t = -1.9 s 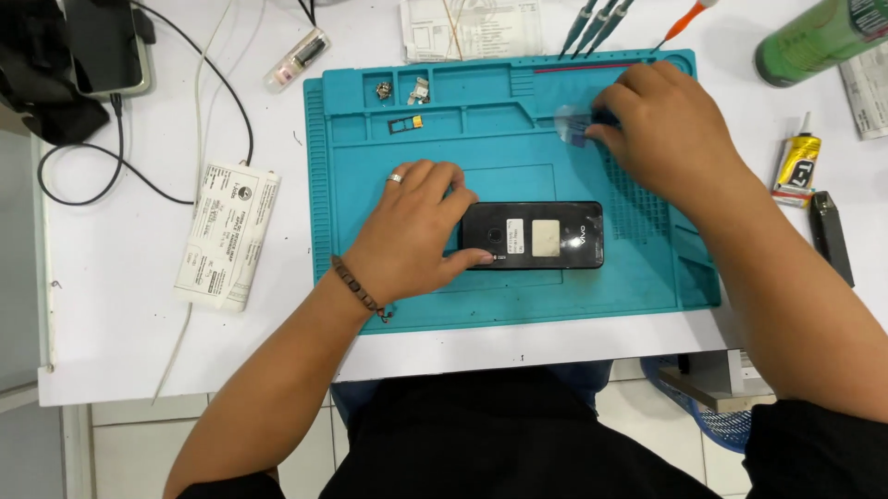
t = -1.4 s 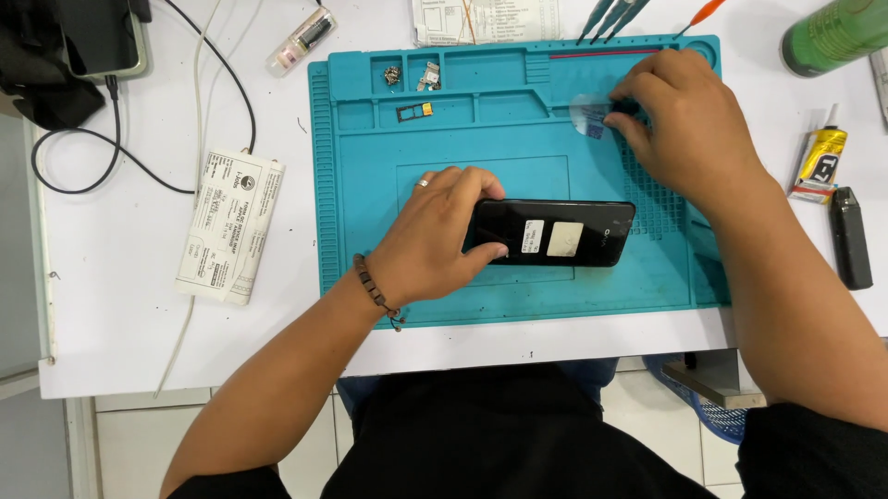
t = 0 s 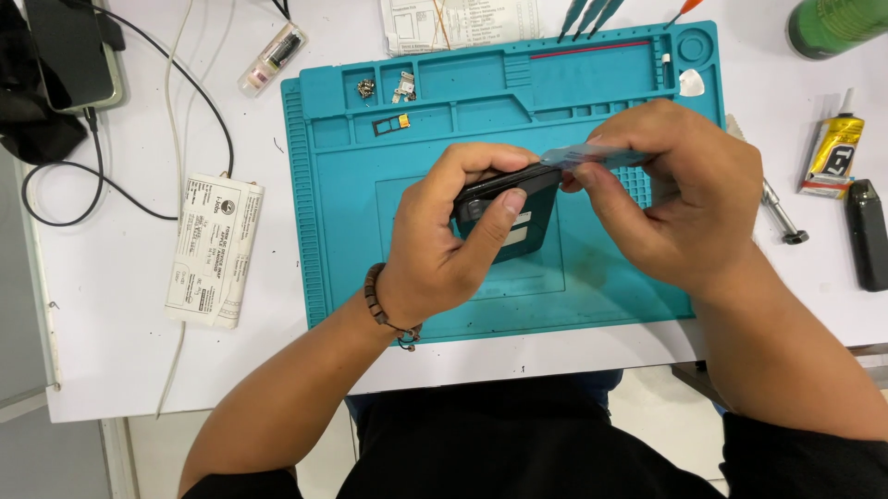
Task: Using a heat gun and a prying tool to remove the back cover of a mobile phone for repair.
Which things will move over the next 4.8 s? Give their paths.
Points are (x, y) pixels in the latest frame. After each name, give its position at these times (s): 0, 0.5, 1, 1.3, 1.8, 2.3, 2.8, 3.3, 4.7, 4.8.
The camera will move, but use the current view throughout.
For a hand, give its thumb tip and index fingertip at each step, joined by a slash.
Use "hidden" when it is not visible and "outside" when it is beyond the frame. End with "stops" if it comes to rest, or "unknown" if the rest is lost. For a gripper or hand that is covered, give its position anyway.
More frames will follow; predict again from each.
black smartphone: (508, 211) (510, 209) (502, 199) (486, 196) (472, 170) (484, 173) (483, 175) (487, 177) (509, 190) (499, 188)
translucent plastic prying card: (594, 155) (586, 166) (604, 129) (567, 136) (552, 143) (538, 148) stops
left hand: (513, 198)/(523, 163) (515, 194)/(522, 161) (490, 191)/(502, 138) (472, 195)/(484, 133) (439, 170)/(422, 93) (462, 195)/(432, 92) (458, 193)/(430, 92) (427, 171)/(427, 106) (480, 214)/(456, 123) (479, 211)/(455, 123)
right hand: (582, 155)/(592, 151) (588, 159)/(571, 162) (589, 138)/(608, 97) (565, 155)/(559, 119) (491, 248)/(510, 129) (512, 250)/(505, 142) (512, 250)/(503, 144) (516, 245)/(505, 141) (538, 177)/(519, 175) (530, 205)/(511, 172)

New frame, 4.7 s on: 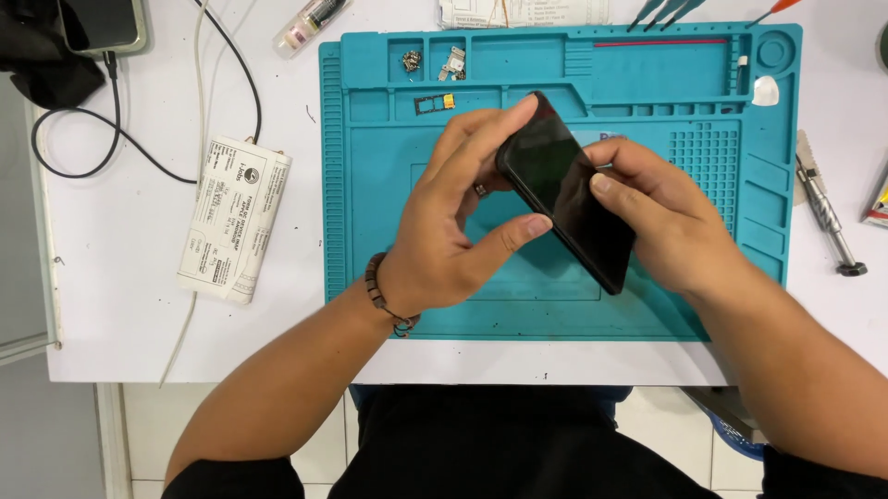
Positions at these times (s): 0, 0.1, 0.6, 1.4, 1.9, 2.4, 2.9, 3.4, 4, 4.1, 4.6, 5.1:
black smartphone: (569, 191) (561, 189) (547, 195) (543, 215) (541, 213) (522, 197) (506, 181) (547, 215) (544, 210) (547, 212) (535, 204) (537, 204)
small white-handled pin tool: (742, 62) (742, 62) (742, 62) (756, 59) (766, 57) (550, 194) (560, 189) (572, 182) (746, 48) (745, 45) (744, 58) (744, 58)
left hand: (543, 216)/(528, 113) (543, 214)/(528, 113) (550, 231)/(533, 152) (553, 227)/(529, 152) (549, 227)/(527, 147) (548, 229)/(522, 153) (542, 227)/(522, 157) (551, 221)/(524, 149) (541, 226)/(536, 143) (538, 232)/(538, 147) (521, 225)/(521, 133) (534, 199)/(508, 111)
right hand: (596, 180)/(572, 175) (589, 210)/(564, 171) (554, 260)/(539, 175) (748, 63)/(747, 47) (759, 58)/(786, 50) (550, 187)/(563, 190) (531, 204)/(522, 211) (601, 175)/(603, 184) (739, 46)/(755, 40) (734, 50)/(752, 44) (689, 98)/(675, 96) (568, 254)/(547, 143)

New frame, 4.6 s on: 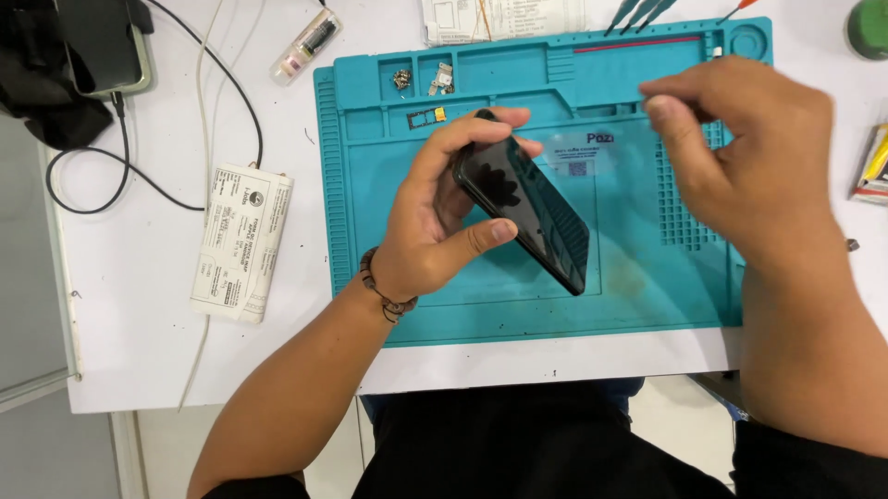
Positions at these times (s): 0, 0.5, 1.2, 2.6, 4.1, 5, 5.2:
black smartphone: (524, 205) (528, 206) (536, 189) (622, 114) (536, 166) (533, 160) (531, 155)
left hand: (512, 226)/(505, 140) (524, 201)/(493, 121) (465, 158)/(491, 107) (445, 149)/(437, 108) (477, 180)/(481, 113) (499, 205)/(504, 135) (499, 206)/(511, 210)
right hand: (664, 97)/(651, 95) (561, 251)/(533, 148) (543, 245)/(523, 152) (598, 182)/(629, 64) (532, 243)/(563, 119) (521, 223)/(577, 111) (523, 229)/(574, 106)

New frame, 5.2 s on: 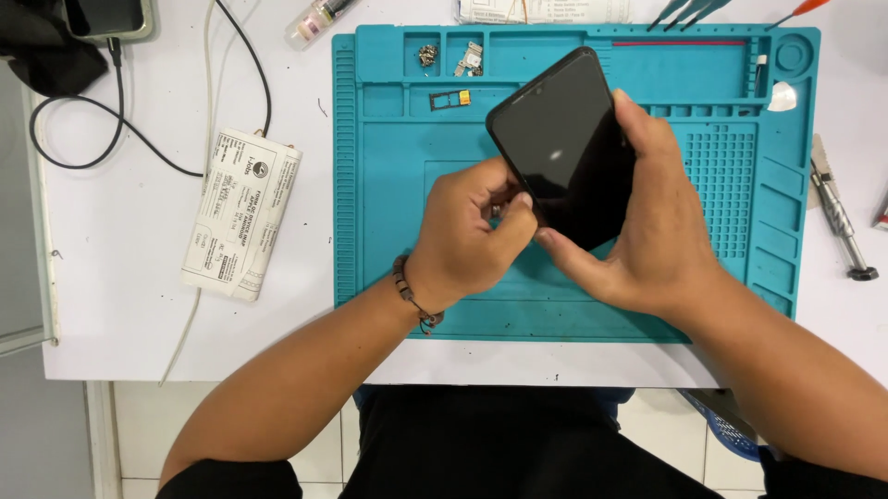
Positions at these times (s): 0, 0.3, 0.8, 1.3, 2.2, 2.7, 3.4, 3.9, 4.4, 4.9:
black smartphone: (566, 150) (567, 137) (622, 126) (659, 115) (684, 119) (683, 127) (550, 178) (579, 256) (581, 256) (566, 236)
left hand: (526, 200)/(537, 206) (535, 209)/(551, 170) (558, 221)/(564, 218) (549, 237)/(584, 194) (556, 224)/(581, 192) (555, 223)/(585, 190) (475, 185)/(493, 166) (542, 296)/(522, 263) (557, 304)/(542, 268) (521, 232)/(510, 225)
right hand: (548, 227)/(624, 101) (568, 208)/(627, 90) (562, 185)/(662, 91) (576, 162)/(663, 104) (640, 149)/(657, 120) (667, 140)/(633, 130) (762, 106)/(786, 90) (776, 117)/(785, 83) (770, 120)/(777, 94) (765, 118)/(775, 98)

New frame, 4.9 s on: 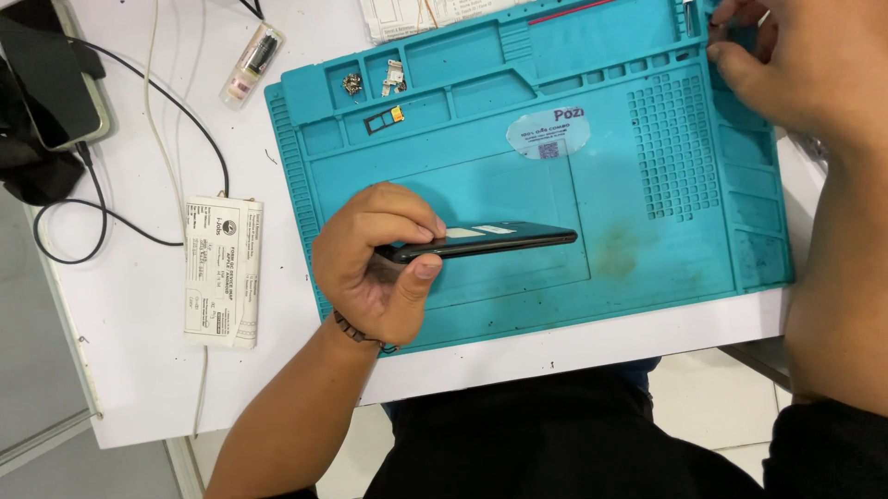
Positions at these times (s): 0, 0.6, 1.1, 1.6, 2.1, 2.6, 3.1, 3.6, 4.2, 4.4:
black smartphone: (480, 243) (482, 235) (475, 235) (459, 243) (457, 249) (438, 256) (439, 282) (462, 306) (450, 283) (448, 280)
shiny metal prying pick: hidden hidden (766, 8) (494, 251) (494, 251) (465, 265) (460, 292) (499, 305) (527, 278) (525, 278)
left hand: (429, 251)/(428, 242) (425, 245)/(440, 226) (417, 248)/(442, 215) (421, 259)/(450, 234) (428, 261)/(453, 236) (430, 266)/(453, 242) (428, 293)/(450, 268) (458, 310)/(475, 278) (490, 285)/(487, 268) (486, 281)/(482, 262)
right hand: (718, 52)/(723, 29) (719, 51)/(725, 33) (748, 35)/(751, 15) (501, 251)/(513, 252) (499, 248)/(514, 256) (473, 255)/(486, 266) (478, 282)/(480, 294) (508, 294)/(518, 305) (529, 280)/(548, 281) (532, 275)/(543, 278)

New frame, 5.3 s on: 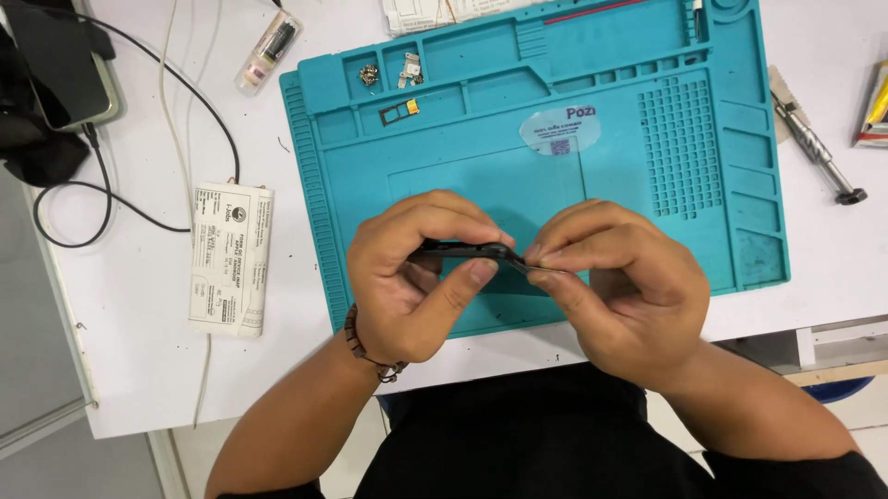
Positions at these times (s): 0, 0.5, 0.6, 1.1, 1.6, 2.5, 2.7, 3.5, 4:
black smartphone: (469, 251) (473, 256) (471, 256) (473, 260) (467, 260) (463, 265) (460, 270) (464, 288) (466, 293)
shiny metal prying pick: (541, 269) (545, 273) (541, 270) (542, 277) (540, 265) (538, 268) (530, 273) (541, 296) (544, 301)
left hand: (492, 256)/(494, 240) (495, 260)/(493, 243) (494, 258)/(491, 244) (498, 265)/(494, 249) (494, 263)/(491, 246) (491, 266)/(487, 249) (489, 267)/(486, 252) (476, 291)/(486, 276) (477, 295)/(487, 281)
right hand: (536, 271)/(550, 267) (531, 267)/(553, 274) (529, 265)/(550, 273) (538, 272)/(553, 276) (528, 260)/(547, 268) (521, 257)/(545, 267) (522, 260)/(539, 273) (539, 272)/(553, 296) (550, 274)/(561, 302)

